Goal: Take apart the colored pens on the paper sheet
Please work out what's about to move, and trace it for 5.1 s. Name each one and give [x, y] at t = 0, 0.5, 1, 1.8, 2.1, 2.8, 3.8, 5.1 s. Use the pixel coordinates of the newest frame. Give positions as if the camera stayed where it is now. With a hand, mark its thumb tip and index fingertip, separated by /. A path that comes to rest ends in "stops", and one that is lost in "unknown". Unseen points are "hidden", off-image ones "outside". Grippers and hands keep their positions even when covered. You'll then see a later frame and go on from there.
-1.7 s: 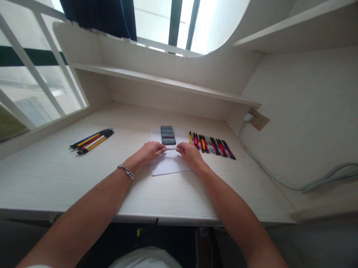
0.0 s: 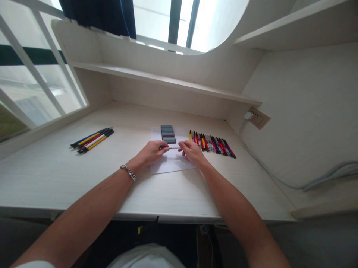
light gray pen (barrel): [175, 148] [174, 148] [175, 148] [176, 147] [182, 144] [174, 147] [175, 147] hidden
left hand: [169, 149]/[170, 150] [169, 149]/[169, 150] [170, 149]/[169, 150] [163, 151]/[171, 148] [156, 149]/[163, 145] [160, 148]/[165, 146] [161, 150]/[166, 147] [170, 151]/[173, 151]
right hand: [179, 144]/[178, 146] [177, 148]/[177, 145] [178, 145]/[178, 148] [180, 148]/[179, 146] [185, 146]/[185, 143] [178, 146]/[175, 144] [178, 145]/[175, 145] [171, 145]/[170, 151]

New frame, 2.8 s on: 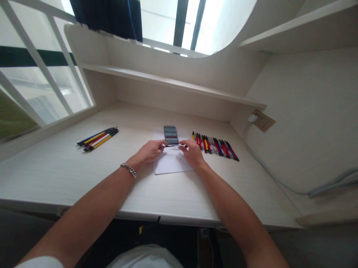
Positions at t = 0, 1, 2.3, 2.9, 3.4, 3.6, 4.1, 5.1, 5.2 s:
black ink refill: [172, 145] [174, 145] hidden hidden hidden hidden [179, 150] stops
left hand: [162, 149]/[168, 147] [163, 150]/[169, 148] [173, 152]/[176, 152] [172, 155]/[177, 154] [176, 155]/[177, 155] [174, 155]/[176, 154] [168, 151]/[170, 150] [168, 149]/[172, 148] [168, 150]/[172, 148]
right hand: [180, 147]/[178, 145] [181, 146]/[178, 146] [174, 146]/[173, 152] [174, 154]/[173, 151] [172, 157]/[172, 150] [172, 156]/[173, 151] [182, 152]/[178, 151] stops

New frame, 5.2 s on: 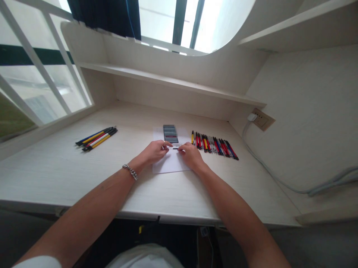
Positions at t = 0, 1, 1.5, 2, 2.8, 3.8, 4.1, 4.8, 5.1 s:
light gray pen tip section: [167, 147] [173, 155] [174, 155] [174, 155] [169, 148] [173, 147] stops
right hand: [181, 151]/[177, 152] [183, 155]/[180, 153] [188, 152]/[185, 151] [184, 155]/[182, 154] [180, 151]/[177, 152] [179, 148]/[176, 147] [178, 148]/[176, 146] [182, 151]/[180, 152] [183, 145]/[181, 145]

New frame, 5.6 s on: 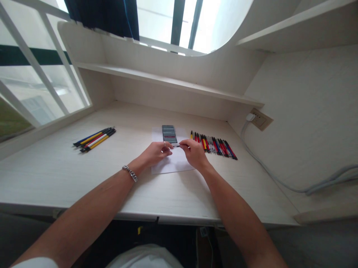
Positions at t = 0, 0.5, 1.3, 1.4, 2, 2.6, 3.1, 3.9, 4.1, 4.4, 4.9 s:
black ink refill: [181, 145] [179, 143] [179, 140] [179, 138] [181, 142] [176, 146] [175, 139] [167, 136] [166, 134] [175, 139] [177, 142]
left hand: [172, 153]/[173, 150] [173, 150]/[171, 147] [169, 146]/[168, 143] [168, 146]/[168, 143] [168, 148]/[169, 146] [172, 152]/[173, 150] [171, 150]/[172, 147] [171, 146]/[167, 143] [170, 146]/[167, 143] [171, 150]/[171, 146] [171, 151]/[172, 147]
right hand: [181, 145]/[178, 146] [182, 146]/[179, 143] [186, 144]/[184, 145] [187, 142]/[185, 143] [192, 142]/[187, 142] [183, 143]/[180, 138] [181, 143]/[180, 135] [178, 148]/[177, 148] [181, 145]/[179, 146] [187, 136]/[185, 136] [188, 135]/[184, 136]

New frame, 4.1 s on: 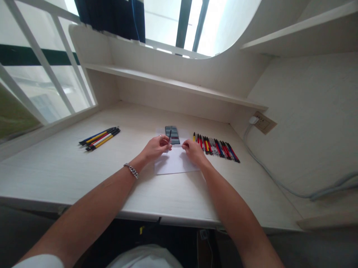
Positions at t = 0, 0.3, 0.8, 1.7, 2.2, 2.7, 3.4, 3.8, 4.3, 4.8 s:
light gray pen (barrel): [177, 146] [177, 146] [177, 146] [177, 146] [180, 146] [190, 137] [182, 145] [181, 146] stops
black ink refill: [170, 136] [178, 141] [180, 144] [177, 143] [176, 142] [175, 143] hidden hidden hidden hidden
left hand: [174, 147]/[170, 144] [174, 151]/[174, 148] [174, 152]/[175, 148] [172, 151]/[173, 147] [170, 149]/[171, 146] [169, 150]/[171, 146] [172, 150]/[174, 147] stops
right hand: [183, 146]/[182, 148] [190, 138]/[189, 138] [191, 137]/[188, 138] [185, 145]/[183, 139] [187, 144]/[186, 143] [197, 138]/[194, 137] [189, 143]/[186, 142] [186, 144]/[185, 144] [184, 142]/[185, 148] [183, 144]/[184, 149]

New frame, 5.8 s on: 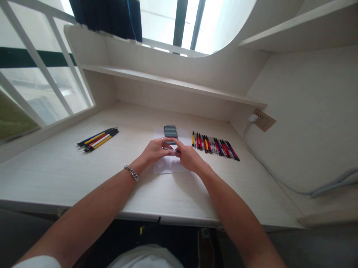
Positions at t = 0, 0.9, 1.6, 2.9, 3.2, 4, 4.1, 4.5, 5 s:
light gray pen (barrel): [176, 150] [204, 139] [202, 140] [174, 149] [179, 147] [179, 144] [176, 143] [172, 145] [172, 141]
left hand: [176, 154]/[175, 141] [175, 154]/[173, 148] [161, 148]/[167, 145] [157, 158]/[165, 148] [158, 157]/[164, 148] [168, 148]/[167, 148] [167, 146]/[166, 146] [170, 142]/[168, 144] [173, 146]/[173, 146]
right hand: [176, 154]/[170, 142] [215, 122]/[204, 138] [206, 126]/[198, 137] [165, 154]/[164, 155] [166, 148]/[167, 149] [186, 134]/[181, 141] [184, 135]/[181, 142] [172, 148]/[174, 153] [173, 147]/[175, 148]

